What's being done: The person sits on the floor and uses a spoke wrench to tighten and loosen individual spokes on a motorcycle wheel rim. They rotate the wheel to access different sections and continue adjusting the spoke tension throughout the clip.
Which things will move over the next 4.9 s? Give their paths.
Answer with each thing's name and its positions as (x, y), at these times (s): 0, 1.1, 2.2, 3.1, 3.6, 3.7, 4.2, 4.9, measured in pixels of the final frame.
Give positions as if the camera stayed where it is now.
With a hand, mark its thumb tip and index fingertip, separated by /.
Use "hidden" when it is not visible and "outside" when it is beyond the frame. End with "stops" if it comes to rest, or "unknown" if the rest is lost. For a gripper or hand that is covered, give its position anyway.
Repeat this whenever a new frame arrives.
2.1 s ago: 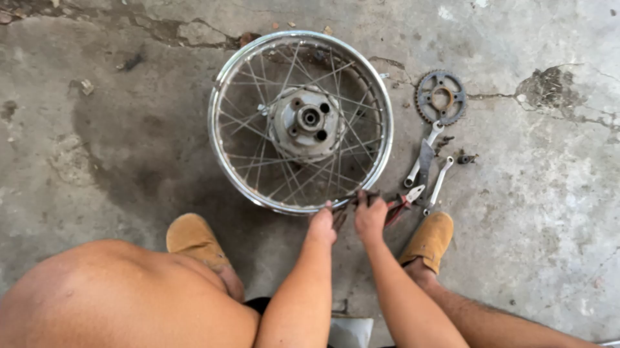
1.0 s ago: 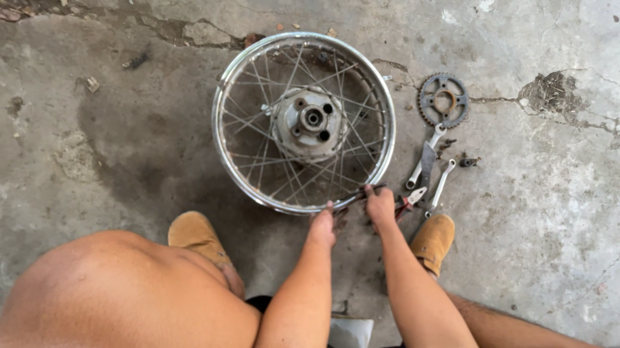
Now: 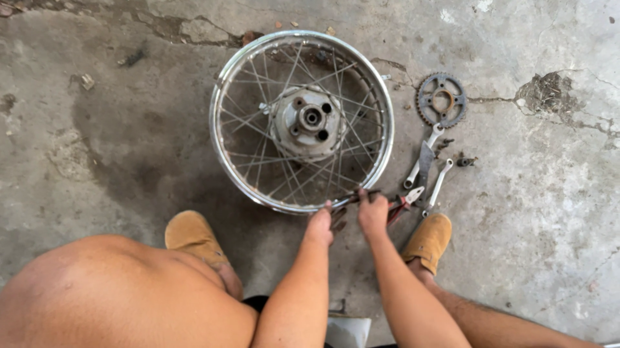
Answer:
thin dark-handled spoke tool: (357, 197) (350, 207) (363, 191) (353, 197) (352, 202) (357, 199) (345, 202) (348, 203)
left hand: (330, 200)/(320, 210) (336, 204)/(331, 212) (329, 203)/(320, 212) (328, 201)/(332, 207) (328, 199)/(317, 207) (328, 204)/(319, 207) stops
right hand: (363, 192)/(361, 197) (347, 200)/(350, 213) (364, 186)/(364, 193) (347, 190)/(347, 192) (345, 200)/(345, 194) (351, 197)/(352, 193) (348, 209)/(351, 207) (351, 204)/(352, 203)

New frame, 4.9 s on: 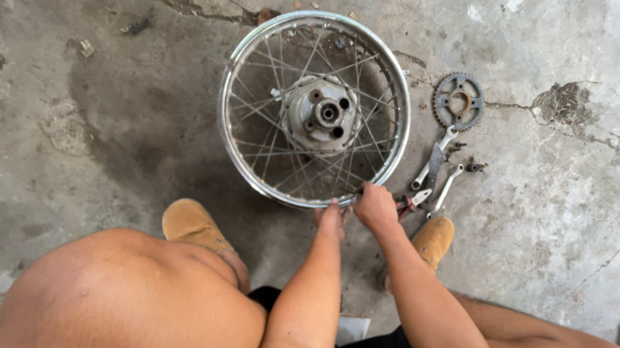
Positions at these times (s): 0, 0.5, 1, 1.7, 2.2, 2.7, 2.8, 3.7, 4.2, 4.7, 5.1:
chrome spoked motorcycle wheel: (315, 110) (317, 113) (312, 112) (331, 106) (332, 106) (331, 109) (331, 112) (346, 105) stops
thin dark-handled spoke tool: (356, 196) (355, 199) (352, 200) (334, 208) (335, 207) (343, 193) (345, 190) (358, 198) (368, 201) (376, 183) (369, 177)
left hand: (335, 197)/(325, 197) (333, 196)/(328, 198) (340, 200)/(342, 201) (326, 202)/(332, 202) (326, 202)/(330, 209) (324, 206)/(313, 210) (323, 212)/(313, 214) (314, 206)/(305, 208) (356, 197)/(349, 203) (368, 173)/(360, 180) (360, 175)/(355, 180)
right hand: (360, 198)/(361, 197) (358, 202)/(359, 201) (357, 196)/(357, 195) (343, 200)/(345, 200) (345, 202)/(344, 198) (342, 198)/(341, 197) (343, 197)/(343, 196) (359, 202)/(360, 199) (362, 198)/(361, 200) (371, 174)/(368, 182) (365, 174)/(360, 178)

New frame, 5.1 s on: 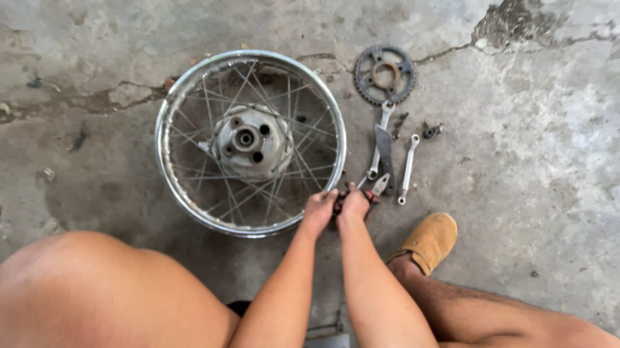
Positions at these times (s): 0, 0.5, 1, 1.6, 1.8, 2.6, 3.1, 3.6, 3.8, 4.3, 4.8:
chrome spoked motorcycle wheel: (251, 143) (247, 147) (239, 156) (243, 155) (238, 156) (239, 153) (235, 157) stops
thin dark-handled spoke tool: (359, 186) (357, 181) (320, 193) (287, 226) (309, 200) (303, 214) (303, 209) (307, 211) (309, 211) (310, 216) (306, 210)
left hand: (338, 191)/(340, 196) (274, 194)/(278, 190) (256, 206)/(245, 204) (252, 213)/(255, 212) (260, 211)/(265, 211) (290, 203)/(290, 202) (286, 207)/(290, 206) (292, 211)/(288, 205) (293, 214)/(288, 206) (271, 212)/(276, 209) (271, 213)/(276, 213)
right hand: (354, 183)/(351, 189) (344, 184)/(354, 183) (315, 206)/(324, 194) (284, 237)/(286, 222) (304, 210)/(313, 203) (301, 221)/(301, 226) (305, 211)/(306, 220) (305, 212)/(306, 208) (310, 218)/(305, 209) (311, 225)/(317, 218) (310, 218)/(307, 213)

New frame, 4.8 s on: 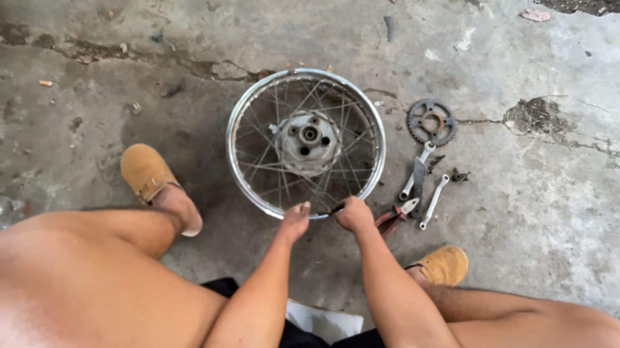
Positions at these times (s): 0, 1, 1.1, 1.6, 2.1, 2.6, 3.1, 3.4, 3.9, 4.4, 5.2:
thin dark-handled spoke tool: (337, 208) (319, 227) (340, 223) (343, 217) (341, 219) (356, 216) (344, 215) (341, 217) (333, 217) (336, 217) (350, 216)
left hand: (307, 202)/(306, 207) (318, 216)/(320, 227) (317, 219)/(318, 226) (314, 221)/(317, 227) (320, 222)/(322, 228) (318, 221)/(320, 227) (320, 220)/(320, 226) (319, 219)/(319, 226) (320, 217)/(318, 225) (318, 219)/(319, 225) (308, 214)/(315, 224)
right hand: (339, 215)/(336, 212) (312, 230)/(319, 227) (333, 220)/(337, 221) (337, 210)/(341, 216) (335, 215)/(336, 216) (352, 206)/(352, 216) (337, 210)/(342, 213) (335, 216)/(341, 216) (333, 218)/(337, 219) (334, 219)/(337, 221) (349, 221)/(349, 216)

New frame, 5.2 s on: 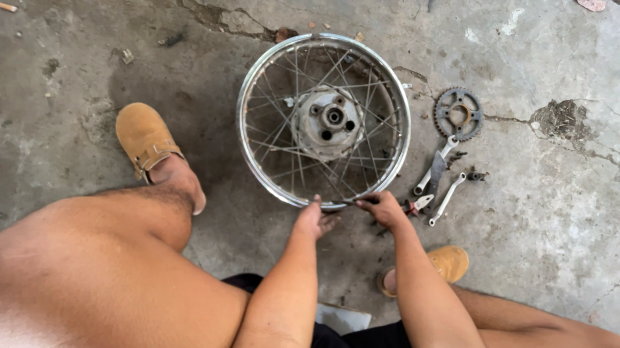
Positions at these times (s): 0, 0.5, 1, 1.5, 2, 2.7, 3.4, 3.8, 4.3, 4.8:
thin dark-handled spoke tool: (360, 201) (364, 196) (349, 194) (353, 189) (363, 186) (359, 202) (361, 200) (339, 205) (361, 200) (363, 200)
left hand: (316, 195)/(321, 205) (319, 196)/(318, 205) (321, 199)/(319, 204) (327, 198)/(317, 206) stops
right hand: (359, 206)/(359, 201) (357, 201)/(362, 196) (350, 200)/(355, 199) (350, 184)/(354, 189) (367, 181)/(364, 182) (370, 193)/(364, 198) (368, 193)/(363, 199) (336, 207)/(338, 207) (371, 191)/(367, 194) (371, 190)/(365, 194)

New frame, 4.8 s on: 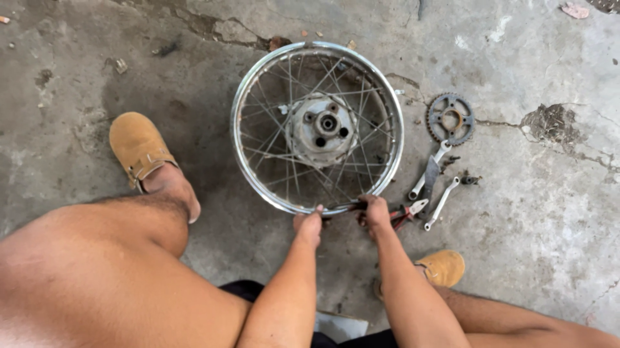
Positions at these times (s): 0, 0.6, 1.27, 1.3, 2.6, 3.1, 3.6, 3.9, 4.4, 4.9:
thin dark-handled spoke tool: (356, 205) (357, 203) (357, 205) (357, 205) (355, 201) (355, 202) (357, 202) (341, 203) stops
right hand: (363, 195)/(358, 199) (356, 197)/(357, 207) (362, 195)/(356, 205) (362, 195)/(355, 204) (347, 193)/(352, 199) (349, 193)/(352, 199) (350, 194)/(352, 199) (337, 208)/(344, 208) (344, 200)/(346, 200) (346, 206)/(346, 204)

